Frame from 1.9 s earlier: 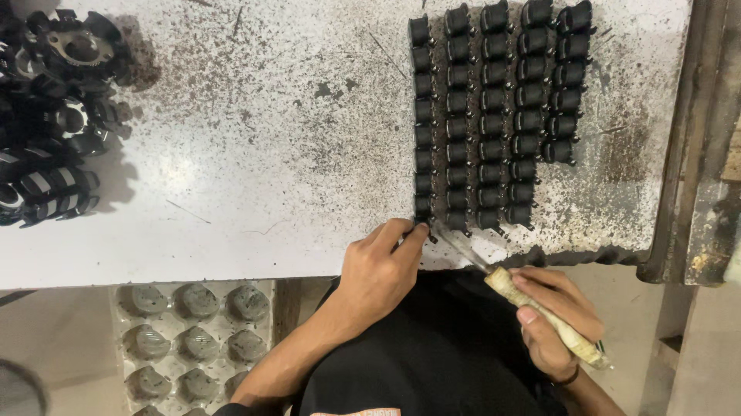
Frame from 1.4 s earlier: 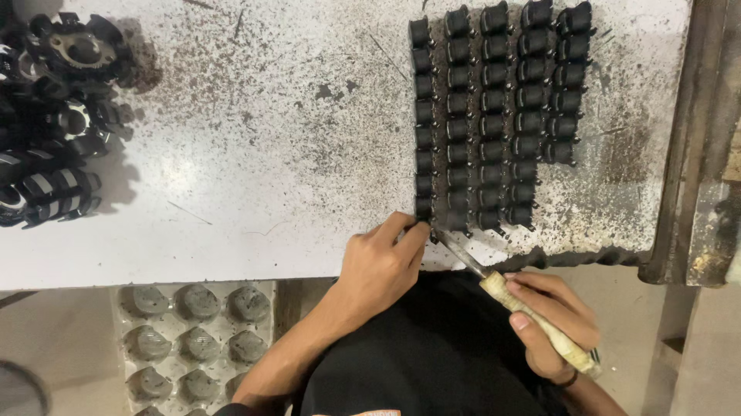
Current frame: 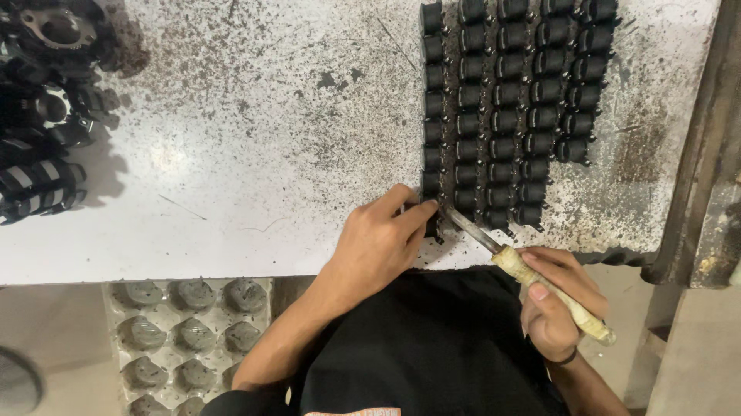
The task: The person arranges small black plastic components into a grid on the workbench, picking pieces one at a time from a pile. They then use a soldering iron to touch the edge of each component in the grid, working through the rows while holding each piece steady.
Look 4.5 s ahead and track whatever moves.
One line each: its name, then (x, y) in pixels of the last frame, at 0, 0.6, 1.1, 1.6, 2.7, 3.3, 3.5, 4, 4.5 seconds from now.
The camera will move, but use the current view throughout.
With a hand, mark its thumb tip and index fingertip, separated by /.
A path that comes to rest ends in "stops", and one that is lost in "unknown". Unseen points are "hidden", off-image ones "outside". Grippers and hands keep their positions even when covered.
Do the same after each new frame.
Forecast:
cream-handled soldering iron: (521, 269) (514, 277) (518, 279) (536, 282) (511, 251) (519, 242) (518, 246) (511, 251) (508, 256)
short piece of solder wire: (412, 207) (414, 205) (412, 205) hidden (417, 186) (414, 181) (414, 185) (413, 181) hidden
left hand: (424, 222)/(435, 204) (422, 222)/(433, 204) (422, 220)/(432, 205) (421, 225)/(434, 205) (419, 207)/(432, 178) (419, 200)/(430, 178) (419, 202)/(430, 180) (418, 197)/(428, 179) (425, 198)/(430, 183)
right hand: (537, 290)/(532, 257) (528, 291)/(530, 261) (524, 292)/(527, 261) (552, 294)/(551, 264) (518, 271)/(525, 241) (539, 265)/(534, 233) (535, 268)/(535, 236) (529, 274)/(532, 241) (514, 277)/(524, 248)

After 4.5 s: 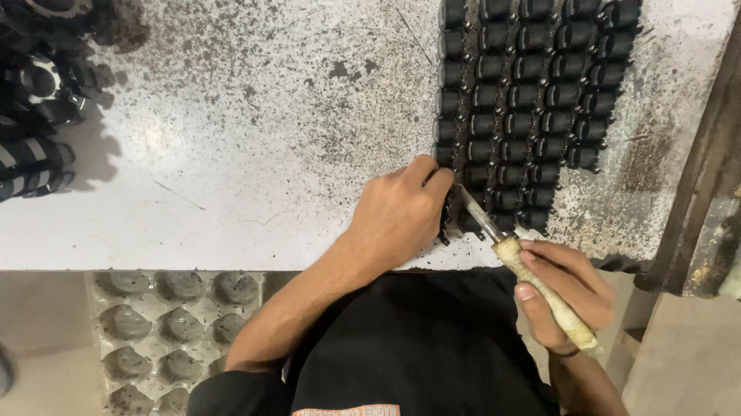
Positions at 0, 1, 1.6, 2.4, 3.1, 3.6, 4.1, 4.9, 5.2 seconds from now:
cream-handled soldering iron: (518, 261) (518, 238) (530, 229) (530, 232) (629, 255) outside outside stops
white soldering iron with teal collar: hidden hidden hidden hidden outside outside outside (661, 306) outside
short piece of solder wire: hidden hidden hidden hidden hidden hidden hidden (654, 389) (618, 378)
left hand: (437, 198)/(443, 184) (434, 185)/(439, 173) (434, 175)/(442, 156) (431, 171)/(439, 161) (414, 208)/(433, 190) unknown
right hand: (523, 283)/(533, 254) (519, 255)/(533, 224) (543, 247)/(559, 227) (533, 254)/(540, 225) (649, 288)/(660, 274) outside outside (721, 353)/outside outside

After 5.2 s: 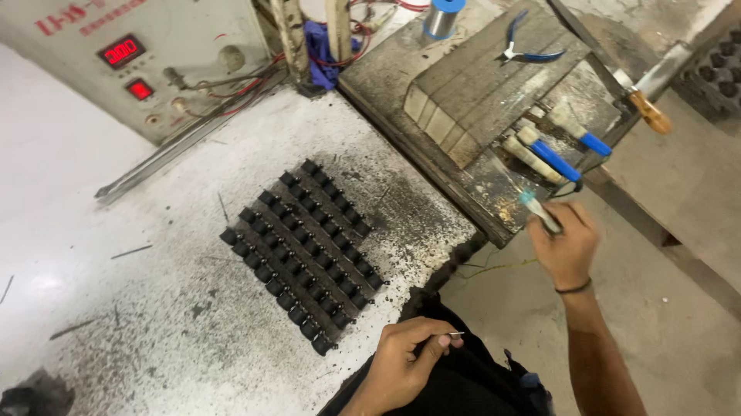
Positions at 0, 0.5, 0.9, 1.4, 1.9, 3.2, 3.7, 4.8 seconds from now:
white soldering iron with teal collar: (531, 202) (497, 181) stops
blue-handled soldering iron: (530, 138) (557, 145) (507, 260) (404, 244) (307, 188) (312, 206) (311, 205) (322, 211)
short piece of solder wire: (455, 334) (450, 335) (482, 313) hidden hidden hidden hidden hidden
left hand: (445, 337)/(455, 335) (439, 332)/(448, 333) (468, 315)/(474, 308) (391, 285)/(399, 275) (171, 234)/(177, 222) (211, 243)/(215, 243) (209, 244)/(214, 241) (217, 256)/(217, 247)
right hand: (528, 210)/(539, 200) (555, 149)/(571, 144) (515, 271)/(517, 265) (413, 327)/(406, 272) (304, 190)/(288, 182) (295, 204)/(287, 199) (295, 203)/(286, 199) (307, 210)/(298, 204)

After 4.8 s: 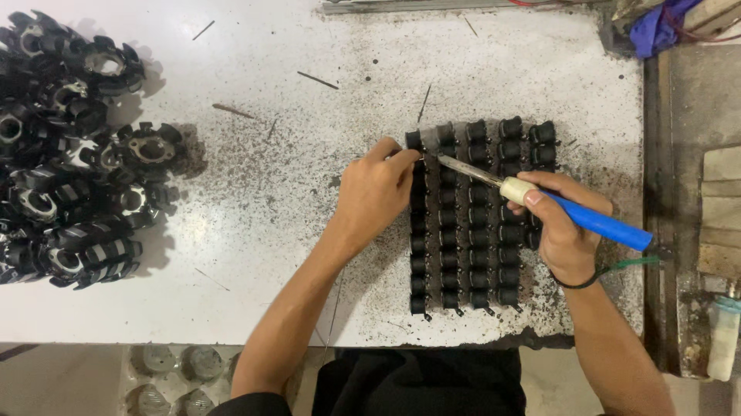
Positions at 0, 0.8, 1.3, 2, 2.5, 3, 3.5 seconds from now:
blue-handled soldering iron: (521, 192) (514, 194) (514, 195) (514, 196) (537, 214) (517, 221) (515, 220)
left hand: (408, 164)/(415, 154) (411, 162)/(412, 160) (407, 164)/(413, 159) (409, 163)/(410, 158) (402, 178)/(406, 167) (413, 185)/(417, 180) (410, 188)/(414, 181)
right hand: (534, 194)/(525, 177) (530, 194)/(519, 183) (531, 194)/(522, 182) (530, 196)/(520, 182) (554, 213)/(542, 200) (533, 222)/(523, 209) (533, 219)/(524, 208)

